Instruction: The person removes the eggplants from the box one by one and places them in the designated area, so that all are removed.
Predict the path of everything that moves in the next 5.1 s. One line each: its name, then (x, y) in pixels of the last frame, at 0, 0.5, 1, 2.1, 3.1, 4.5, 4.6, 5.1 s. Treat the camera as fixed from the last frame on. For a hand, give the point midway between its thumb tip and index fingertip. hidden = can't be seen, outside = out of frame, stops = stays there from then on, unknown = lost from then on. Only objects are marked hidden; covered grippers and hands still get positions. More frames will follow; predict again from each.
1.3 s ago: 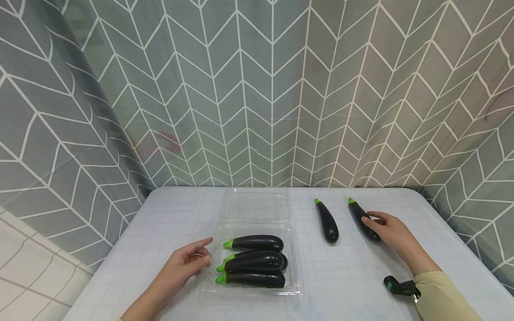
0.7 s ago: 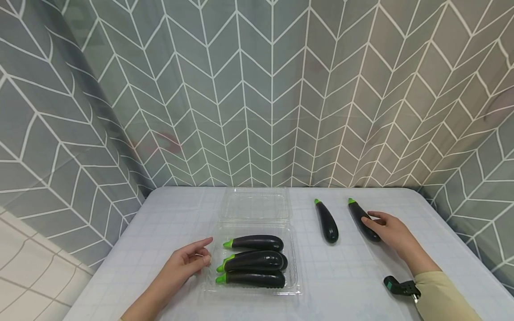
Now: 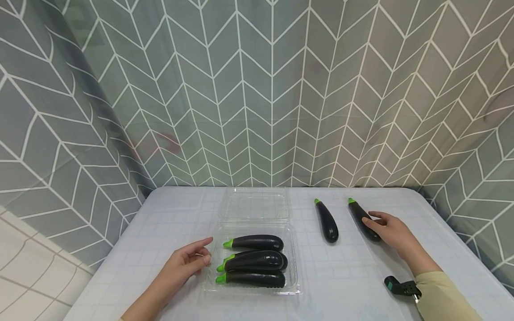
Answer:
dark purple eggplant with green stem: (253, 261) (253, 261) (253, 261) (253, 261) (252, 261) (257, 240) (263, 237) (295, 224)
right hand: (369, 217) (375, 216) (368, 204) (288, 218) (248, 259) (264, 242) (270, 239) (299, 228)

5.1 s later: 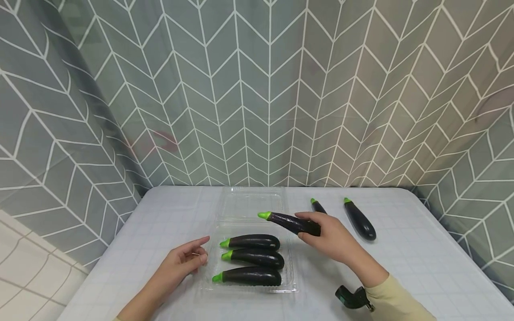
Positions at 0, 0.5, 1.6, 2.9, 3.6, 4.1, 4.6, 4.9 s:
dark purple eggplant with green stem: (292, 223) (309, 217) (355, 207) (388, 215) (392, 219) stops
right hand: (296, 227) (313, 223) (358, 212) (395, 219) (399, 221) stops

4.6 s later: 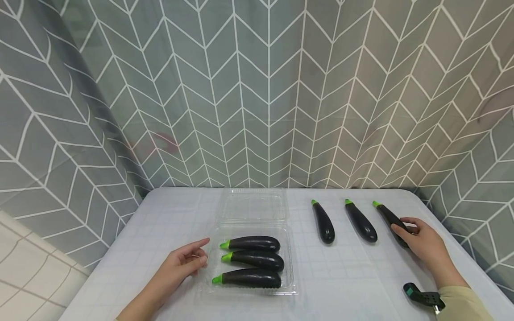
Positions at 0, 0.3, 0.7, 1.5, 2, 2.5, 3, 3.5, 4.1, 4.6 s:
right hand: (401, 224) (401, 224) (402, 223) (400, 224) (400, 221) (396, 215) (380, 207) (354, 202) (315, 207) (285, 215)

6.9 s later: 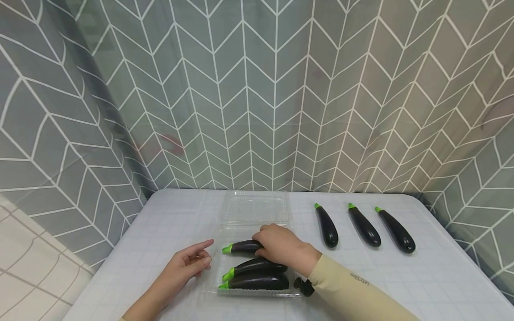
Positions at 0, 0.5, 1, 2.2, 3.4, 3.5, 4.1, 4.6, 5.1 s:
dark purple eggplant with green stem: (254, 247) (253, 239) (258, 230) (289, 226) (325, 252) (328, 255) (342, 269) (348, 279) (352, 284)
right hand: (254, 253) (252, 244) (257, 235) (284, 226) (321, 248) (324, 251) (337, 263) (345, 273) (349, 277)

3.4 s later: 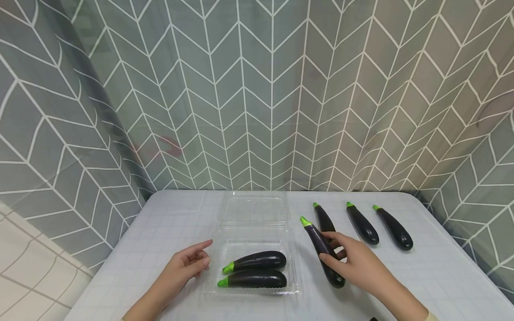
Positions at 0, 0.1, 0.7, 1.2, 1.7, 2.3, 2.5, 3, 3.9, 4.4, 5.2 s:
dark purple eggplant with green stem: (324, 251) (326, 254) (341, 267) (347, 277) (350, 282) (350, 286) (351, 287) (350, 289) (349, 290) (346, 290) (344, 292)
right hand: (319, 247) (322, 249) (336, 261) (344, 271) (348, 275) (349, 278) (350, 280) (348, 281) (345, 282) (344, 284) (341, 286)

